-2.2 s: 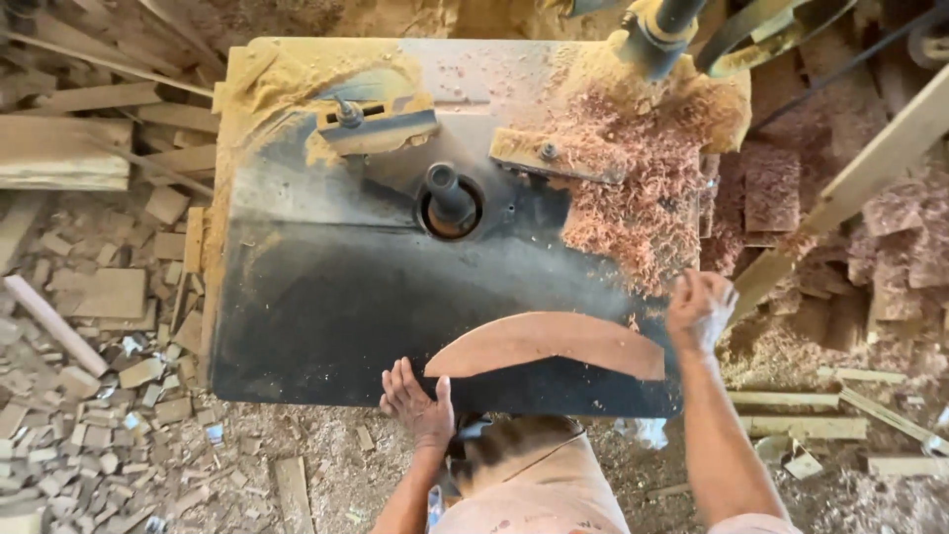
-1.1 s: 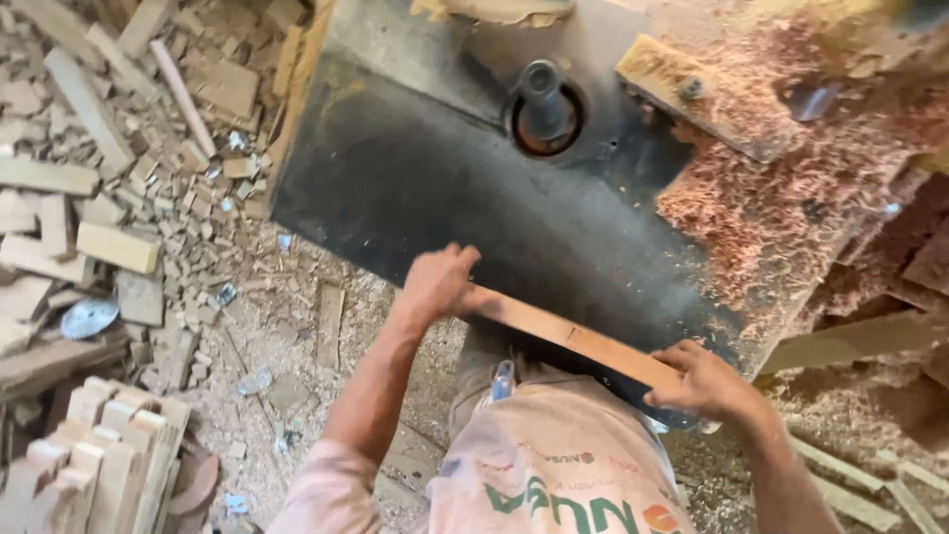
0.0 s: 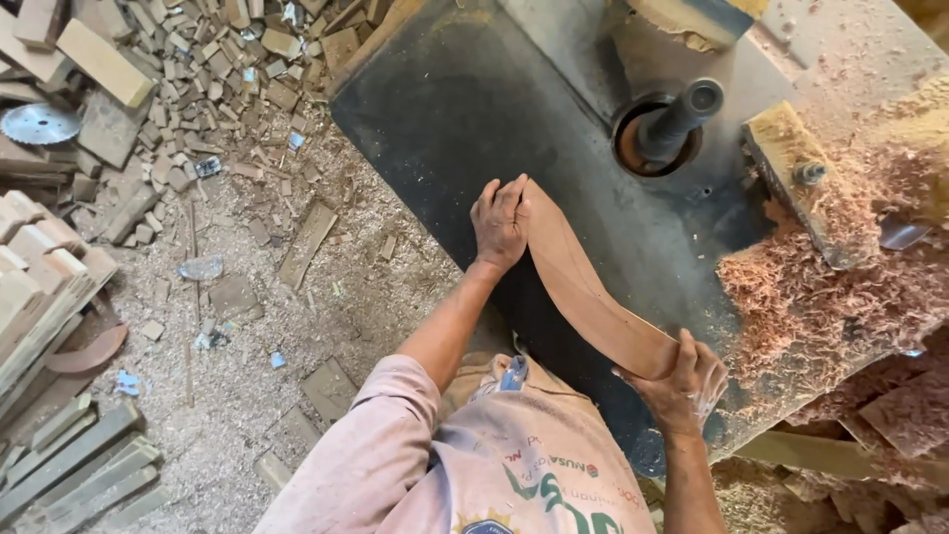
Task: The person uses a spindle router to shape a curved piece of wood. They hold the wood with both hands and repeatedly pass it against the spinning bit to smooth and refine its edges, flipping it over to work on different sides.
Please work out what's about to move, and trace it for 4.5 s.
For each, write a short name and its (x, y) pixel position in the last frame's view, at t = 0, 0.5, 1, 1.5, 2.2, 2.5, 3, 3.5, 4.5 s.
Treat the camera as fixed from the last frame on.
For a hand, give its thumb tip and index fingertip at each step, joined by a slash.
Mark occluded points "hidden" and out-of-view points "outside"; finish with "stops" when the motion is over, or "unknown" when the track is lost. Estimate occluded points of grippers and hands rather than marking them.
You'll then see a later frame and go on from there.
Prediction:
curved reddish wood piece: (583, 301) (610, 267) (639, 238) (637, 223) (638, 218) (640, 210) (636, 201) (631, 189) (630, 168)
left hand: (526, 203)/(524, 177) (571, 165)/(556, 133) (606, 130)/(595, 98) (611, 112)/(599, 83) (613, 104)/(602, 75) (614, 99)/(602, 70) (613, 89)/(599, 62) (605, 84)/(593, 56) (605, 58)/(595, 29)
right hand: (615, 373)/(684, 332) (628, 338)/(695, 300) (651, 305)/(720, 277) (652, 290)/(721, 264) (656, 281)/(723, 256) (656, 274)/(722, 249) (653, 265)/(719, 239) (654, 260)/(721, 227) (650, 233)/(717, 202)

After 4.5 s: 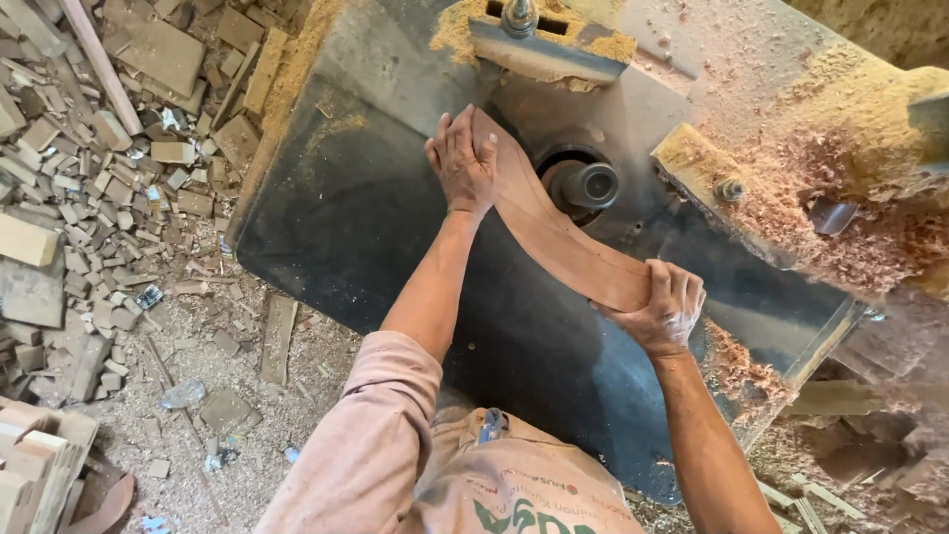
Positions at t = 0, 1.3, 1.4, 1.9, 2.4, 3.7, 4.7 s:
curved reddish wood piece: (552, 242) (590, 293) (588, 292) (586, 284) (584, 276) (567, 253) (596, 305)
left hand: (490, 135)/(470, 107) (526, 194)/(502, 169) (526, 193)/(502, 168) (521, 187)/(499, 163) (519, 179)/(496, 154) (502, 156)/(482, 132) (530, 202)/(506, 177)
right hand: (593, 302)/(646, 261) (636, 352)/(685, 308) (635, 350)/(685, 306) (635, 344)/(684, 300) (635, 336)/(683, 290) (619, 313)/(670, 269) (641, 361)/(690, 316)

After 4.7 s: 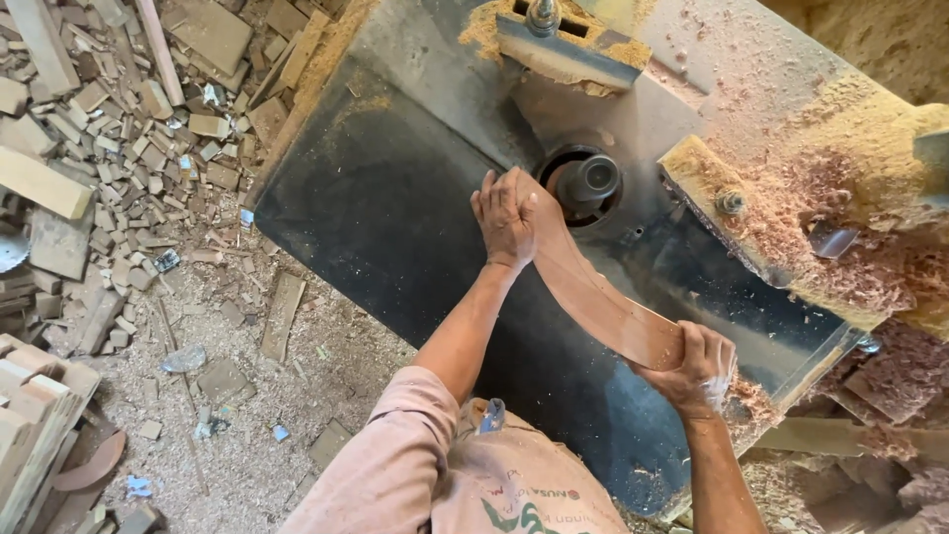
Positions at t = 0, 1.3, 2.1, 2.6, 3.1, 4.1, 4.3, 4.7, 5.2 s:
curved reddish wood piece: (589, 300) (583, 279) (590, 301) (591, 295) (590, 291) (585, 275) (582, 279) (591, 298) (591, 294)
left hand: (535, 193)/(515, 167) (529, 174)/(511, 150) (533, 197)/(514, 173) (534, 189)/(517, 165) (534, 186)/(516, 161) (529, 172)/(511, 147) (525, 175)/(508, 150) (531, 195)/(512, 170) (534, 189)/(515, 164)
right hand: (627, 361)/(679, 320) (625, 338)/(676, 301) (632, 362)/(681, 322) (634, 356)/(682, 315) (629, 350)/(680, 311) (625, 335)/(676, 297) (626, 339)/(676, 299) (631, 360)/(681, 319) (629, 356)/(679, 316)

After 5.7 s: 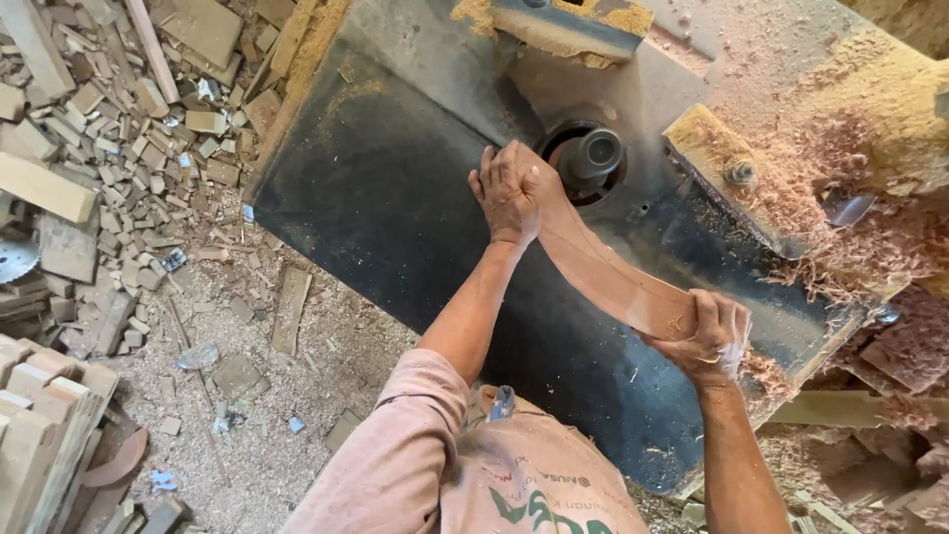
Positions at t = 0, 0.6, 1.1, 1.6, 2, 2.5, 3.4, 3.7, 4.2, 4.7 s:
right hand: (637, 334)/(690, 291) (638, 326)/(690, 284) (637, 321)/(691, 279) (639, 312)/(690, 272) (639, 333)/(689, 289) (643, 338)/(693, 293) (642, 329)/(693, 287) (642, 326)/(693, 285) (642, 321)/(693, 279) (643, 315)/(693, 272)

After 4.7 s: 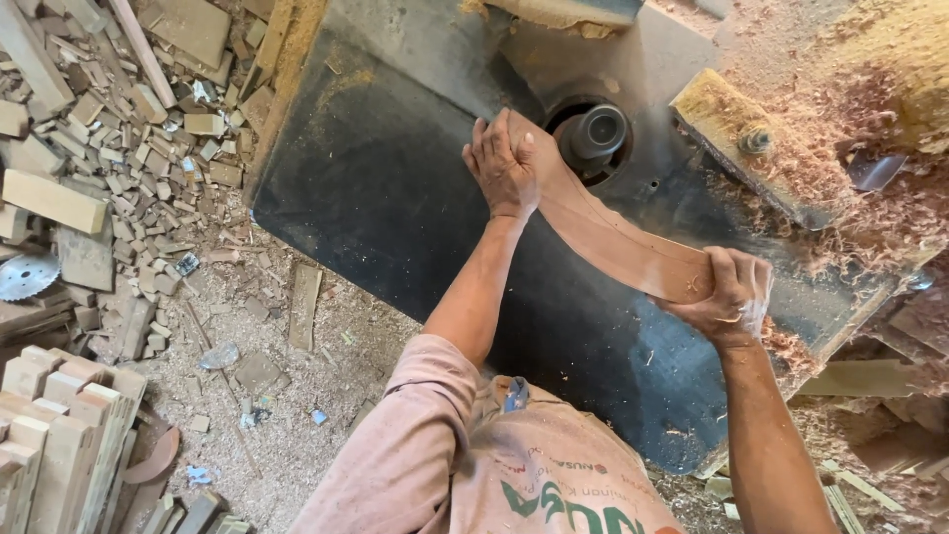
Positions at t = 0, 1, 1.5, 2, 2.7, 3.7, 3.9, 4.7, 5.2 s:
curved reddish wood piece: (605, 239) (569, 327) (573, 334) (564, 328) (597, 267) (595, 252) (594, 251) (591, 247) (595, 261)
left hand: (530, 136)/(506, 111) (510, 247)/(489, 238) (518, 266)/(477, 232) (482, 259)/(455, 232) (532, 175)/(503, 145) (532, 160)/(505, 131) (533, 160)/(506, 131) (525, 153)/(504, 125) (532, 167)/(504, 138)
right hand: (654, 298)/(704, 250) (639, 374)/(666, 322) (633, 377)/(662, 328) (628, 374)/(663, 326) (647, 326)/(696, 283) (642, 315)/(694, 270) (642, 314)/(693, 269) (637, 310)/(694, 271) (646, 324)/(697, 279)

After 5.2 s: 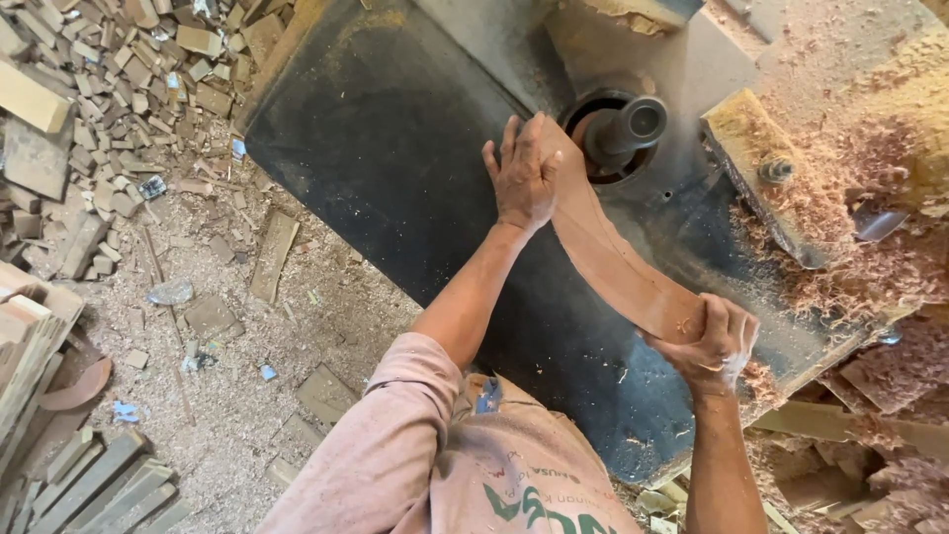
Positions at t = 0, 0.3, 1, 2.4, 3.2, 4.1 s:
curved reddish wood piece: (603, 260) (606, 252) (606, 247) (609, 235) (607, 249) (610, 242)
left hand: (560, 151)/(538, 115) (561, 149)/(540, 111) (560, 140)/(544, 107) (560, 125)/(545, 94) (563, 143)/(544, 108) (563, 133)/(545, 100)
right hand: (639, 332)/(701, 295) (640, 327)/(701, 292) (641, 323)/(704, 292) (643, 307)/(708, 278) (644, 327)/(708, 291) (644, 319)/(709, 286)

